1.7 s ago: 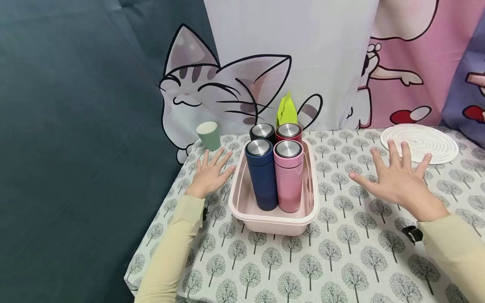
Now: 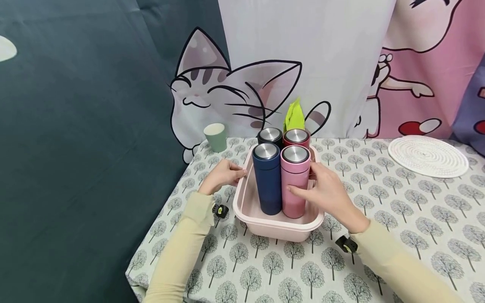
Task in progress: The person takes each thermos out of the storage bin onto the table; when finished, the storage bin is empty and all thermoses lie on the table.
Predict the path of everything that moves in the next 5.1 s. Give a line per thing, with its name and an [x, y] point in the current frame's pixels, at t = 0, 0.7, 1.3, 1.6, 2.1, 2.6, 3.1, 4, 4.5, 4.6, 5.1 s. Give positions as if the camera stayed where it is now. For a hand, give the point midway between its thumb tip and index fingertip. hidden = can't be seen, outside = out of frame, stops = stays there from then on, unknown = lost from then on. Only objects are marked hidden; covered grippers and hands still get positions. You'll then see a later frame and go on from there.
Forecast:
pink thermos: [295, 183] [296, 184] [299, 179] [304, 171] [316, 164] [332, 153] [347, 144] [360, 143] [360, 146] [359, 147] [358, 152]
right hand: [293, 177] [296, 179] [300, 173] [305, 167] [320, 156] [336, 148] [351, 140] [363, 138] [364, 142] [364, 145] [361, 148]

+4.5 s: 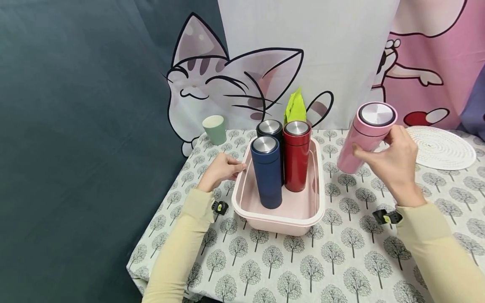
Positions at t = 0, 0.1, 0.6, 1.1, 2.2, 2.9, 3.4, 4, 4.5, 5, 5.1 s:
right hand: [368, 136] [367, 138] [365, 141] [364, 141] [371, 141] [362, 138] [340, 143] [314, 149] [300, 150] [293, 155] [294, 155]

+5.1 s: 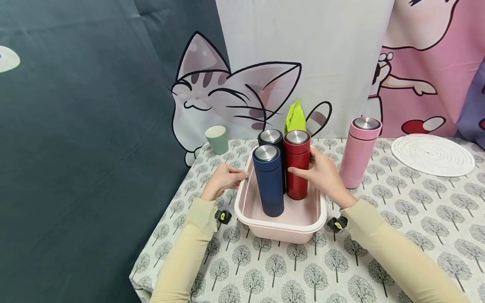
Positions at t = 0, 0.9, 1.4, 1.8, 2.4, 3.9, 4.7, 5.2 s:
red thermos: [298, 166] [300, 168] [302, 163] [307, 158] [317, 150] [368, 145] [373, 155] [378, 156]
right hand: [294, 162] [299, 160] [302, 157] [308, 152] [317, 145] [367, 141] [371, 149] [379, 150]

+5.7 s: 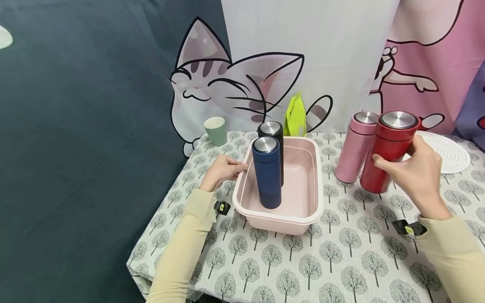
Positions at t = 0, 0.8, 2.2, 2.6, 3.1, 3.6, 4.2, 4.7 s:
red thermos: [386, 154] [397, 155] [401, 155] stops
right hand: [385, 150] [400, 150] [416, 148] [430, 152] [417, 153] [380, 159] [345, 162] [320, 162]

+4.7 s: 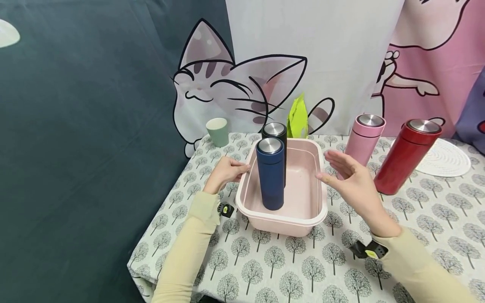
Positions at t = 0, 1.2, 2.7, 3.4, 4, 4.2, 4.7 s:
navy blue thermos: [271, 175] [271, 175] [276, 181] [290, 179] [308, 166] [311, 166] [320, 161]
right hand: [323, 163] [277, 168] [276, 178] [292, 175] [310, 162] [313, 162] [324, 160]

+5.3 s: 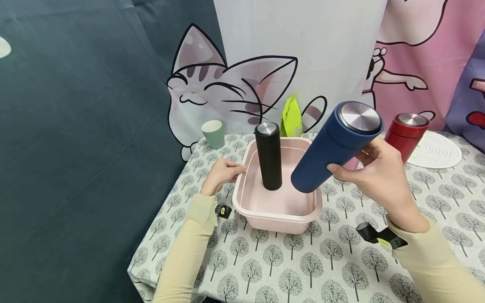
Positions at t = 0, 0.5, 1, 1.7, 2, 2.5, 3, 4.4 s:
navy blue thermos: [332, 150] [352, 145] [372, 147] [382, 157] [385, 165] [392, 169] [400, 171] [442, 160]
right hand: [337, 151] [357, 151] [375, 152] [387, 157] [388, 163] [396, 167] [406, 166] [463, 154]

